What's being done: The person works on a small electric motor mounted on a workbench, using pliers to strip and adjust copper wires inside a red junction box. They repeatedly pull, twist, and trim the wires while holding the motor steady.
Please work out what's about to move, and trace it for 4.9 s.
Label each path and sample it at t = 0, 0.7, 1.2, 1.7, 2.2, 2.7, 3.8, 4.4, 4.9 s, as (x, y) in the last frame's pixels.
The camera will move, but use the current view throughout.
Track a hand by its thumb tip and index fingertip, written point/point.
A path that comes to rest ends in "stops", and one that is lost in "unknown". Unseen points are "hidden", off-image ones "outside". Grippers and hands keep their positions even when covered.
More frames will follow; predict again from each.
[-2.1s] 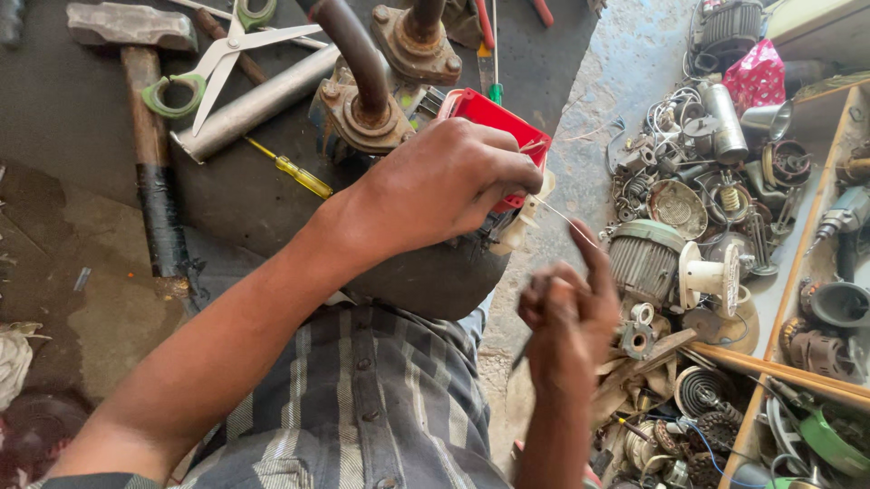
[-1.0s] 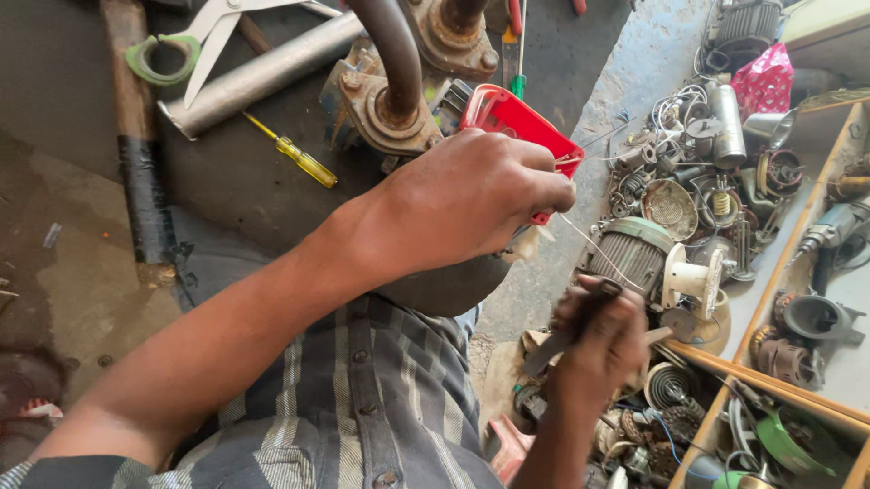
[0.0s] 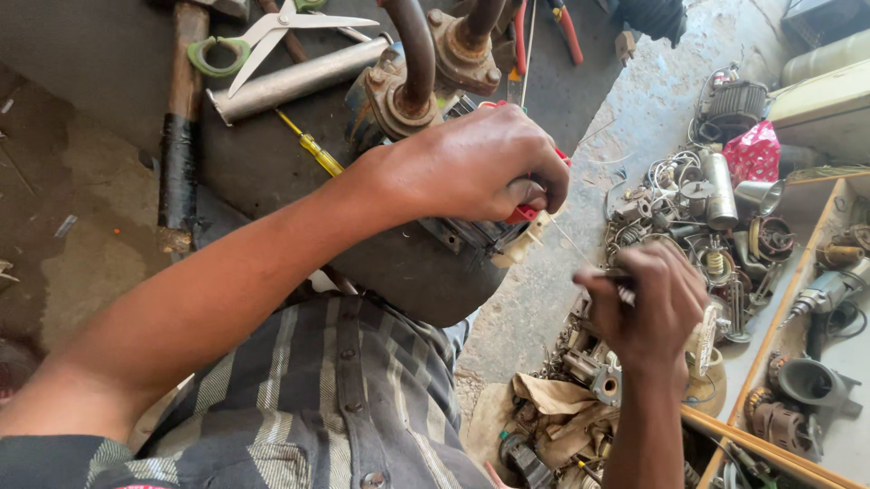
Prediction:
dark flat hacksaw blade: (612, 277) (642, 283) (553, 264) (551, 233) (547, 350) (520, 302) (521, 293) (523, 331) hidden
thin copper lead wire: (568, 239) (578, 239) (570, 233) (567, 222) (584, 235) (571, 212) (575, 229) (581, 240) (579, 239)
left hand: (530, 199)/(547, 203) (531, 198)/(544, 205) (530, 200)/(542, 205) (539, 217)/(543, 201) stops
right hand: (567, 268)/(616, 267) (626, 255)/(627, 267) (556, 272)/(556, 241) (540, 237)/(560, 219) (651, 294)/(634, 274) (564, 232)/(571, 209) (589, 217)/(561, 238) (624, 239)/(580, 276) (682, 288)/(618, 315)

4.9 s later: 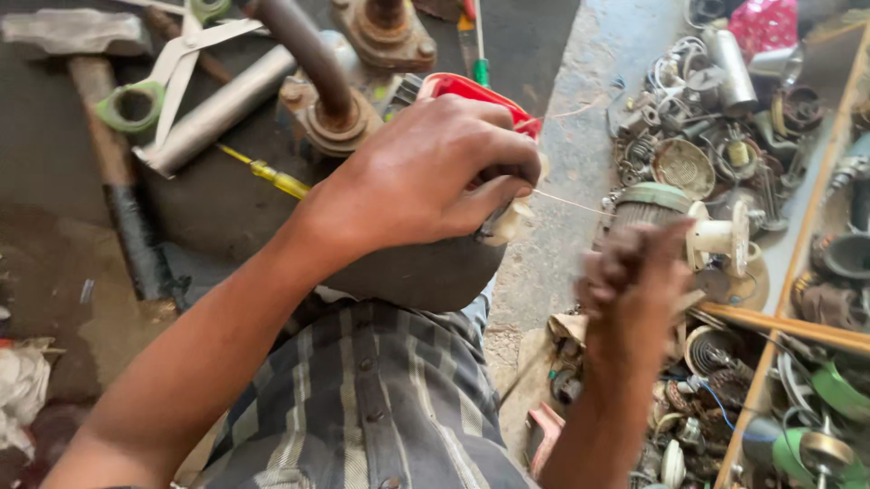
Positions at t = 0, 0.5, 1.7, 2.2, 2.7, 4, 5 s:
dark flat hacksaw blade: hidden hidden (656, 329) (570, 210) (544, 226) (558, 206) (665, 263)
thin copper lead wire: (568, 202) (570, 204) (570, 198) (575, 180) (588, 181) (577, 182) (566, 191)
right hand: (696, 223)/(632, 264) (692, 220)/(644, 268) (810, 302)/(714, 289) (586, 223)/(616, 182) (533, 242)/(563, 229) (532, 210)/(553, 169) (662, 272)/(668, 252)

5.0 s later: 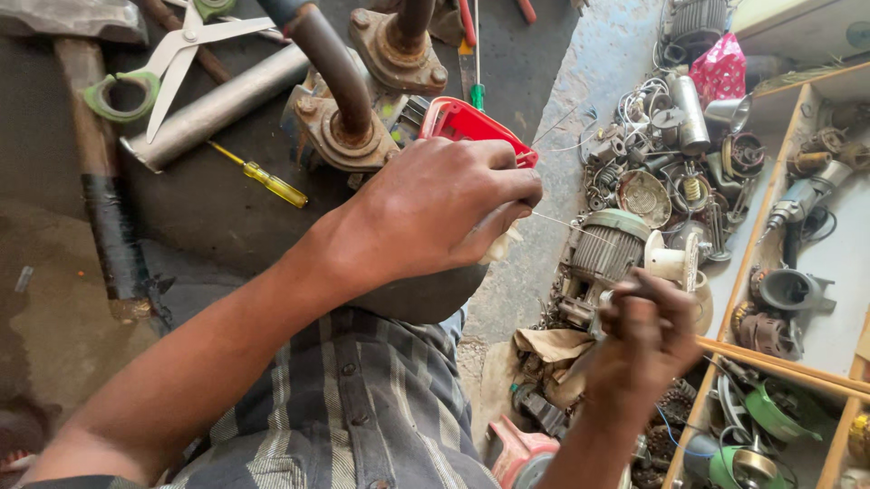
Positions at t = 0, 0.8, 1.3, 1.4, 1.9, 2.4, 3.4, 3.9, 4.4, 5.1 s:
dark flat hacksaw blade: (639, 293) (553, 244) (578, 295) (628, 318) (506, 291) (544, 331) (542, 213) (525, 346) (505, 332) (503, 332)
thin copper lead wire: (560, 223) (560, 233) (562, 236) (564, 231) (557, 229) (559, 232) (570, 243) (567, 234) (549, 236) (544, 232)
right hand: (636, 301)/(641, 283) (543, 246)/(550, 220) (670, 315)/(633, 278) (714, 326)/(681, 289) (556, 243)/(540, 207) (654, 275)/(598, 258) (533, 213)/(556, 211) (582, 248)/(587, 240) (590, 244)/(586, 245) (586, 226)/(583, 224)

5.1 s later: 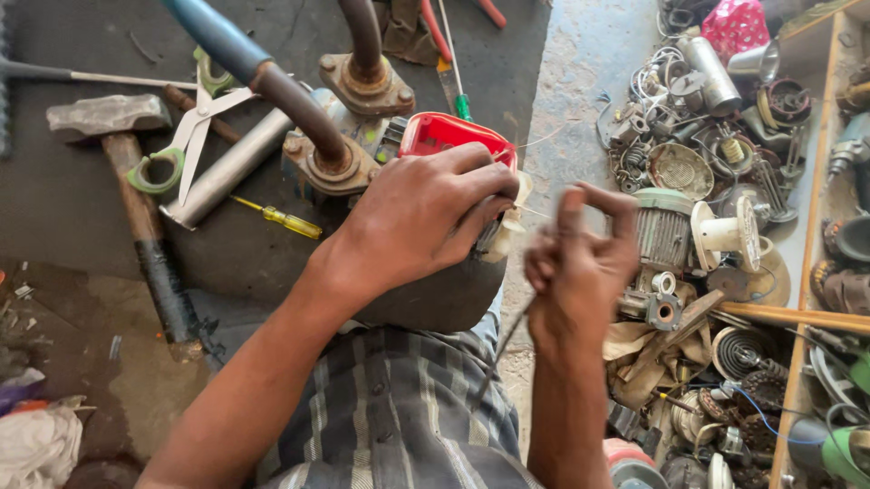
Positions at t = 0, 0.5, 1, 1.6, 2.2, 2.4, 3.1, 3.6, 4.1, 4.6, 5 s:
dark flat hacksaw blade: (519, 319) (504, 328) hidden hidden (598, 276) (570, 263) (533, 202) (522, 199) (511, 196) (676, 279) (546, 206)
thin copper lead wire: (537, 212) (555, 209) (552, 213) (544, 192) (493, 191) (470, 190) (476, 184) (505, 192) (538, 193) (539, 198) (547, 197)
left hand: (500, 208)/(509, 191) (498, 207)/(501, 188) (500, 208)/(507, 189) (481, 196)/(499, 170) (509, 203)/(503, 182) (508, 197)/(505, 178) (480, 174)/(488, 160) (492, 194)/(495, 177) (489, 190)/(492, 172) (496, 197)/(495, 183) (496, 195)/(492, 184)
right hand: (579, 198)/(579, 198) (550, 203)/(543, 199) (739, 213)/(719, 224) (494, 198)/(537, 152) (645, 229)/(671, 222) (582, 211)/(606, 195) (490, 207)/(525, 147) (620, 222)/(633, 197) (495, 213)/(511, 163) (753, 263)/(721, 230) (519, 197)/(539, 161)

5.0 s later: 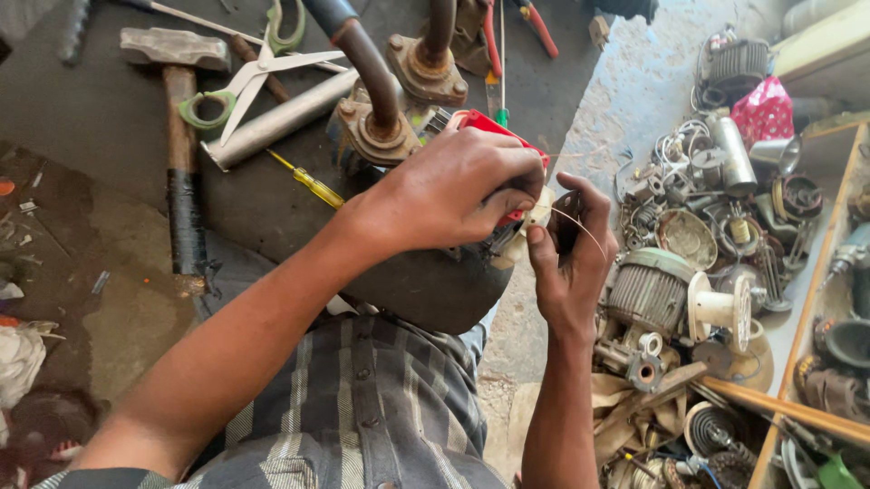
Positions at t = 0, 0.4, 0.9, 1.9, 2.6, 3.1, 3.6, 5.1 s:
dark flat hacksaw blade: (564, 228) (575, 230) (610, 324) (533, 302) (525, 308) (516, 318) (508, 329) (689, 292)
thin copper lead wire: (568, 219) (574, 229) (589, 217) (580, 235) (574, 236) (571, 247) (568, 239) (580, 214)
left hand: (522, 205)/(520, 194) (519, 207)/(521, 198) (525, 207)/(526, 198) (531, 210)/(537, 200) (533, 221)/(537, 205) (530, 232)/(533, 213) (529, 230)/(532, 213) (520, 204)/(522, 197)
right hand: (541, 214)/(567, 185) (553, 201)/(566, 217) (697, 313)/(679, 306) (574, 244)/(556, 218) (573, 252)/(582, 229) (669, 287)/(638, 296) (584, 235)/(563, 242) (677, 288)/(718, 246)

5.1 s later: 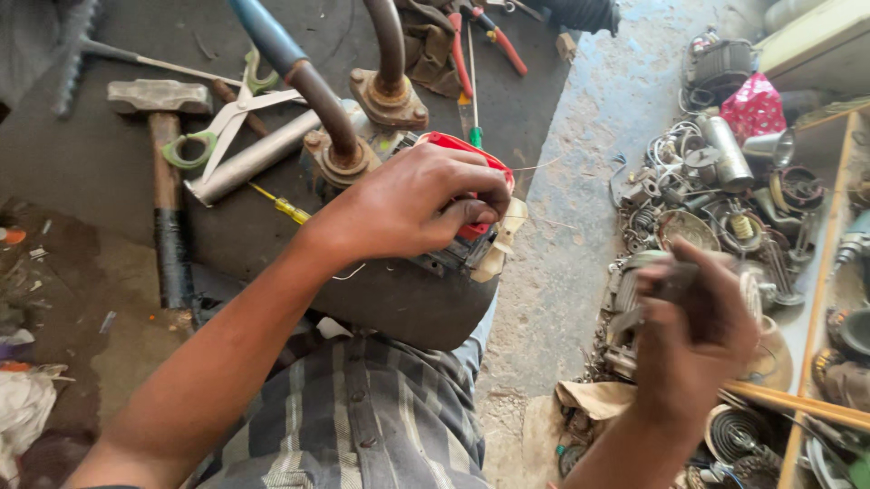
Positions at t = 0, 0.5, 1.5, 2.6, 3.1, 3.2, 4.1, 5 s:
dark flat hacksaw blade: (659, 292) (601, 294) (656, 298) (477, 269) (487, 277) (494, 290) hidden hidden
thin copper lead wire: (544, 223) (530, 233) (505, 252) (446, 239) (459, 263) (471, 256) (472, 239) (478, 260)
left hand: (485, 218)/(487, 210) (487, 219)/(487, 210) (488, 210)/(491, 193) (413, 280)/(413, 264) (441, 305)/(440, 296) (437, 309)/(441, 297) (459, 306)/(475, 284) (466, 330)/(484, 305)
right hand: (646, 289)/(682, 244) (656, 261)/(661, 201) (769, 278)/(723, 245) (488, 278)/(499, 255) (444, 246)/(484, 235) (457, 263)/(499, 260) (542, 311)/(563, 320) (461, 246)/(470, 212)

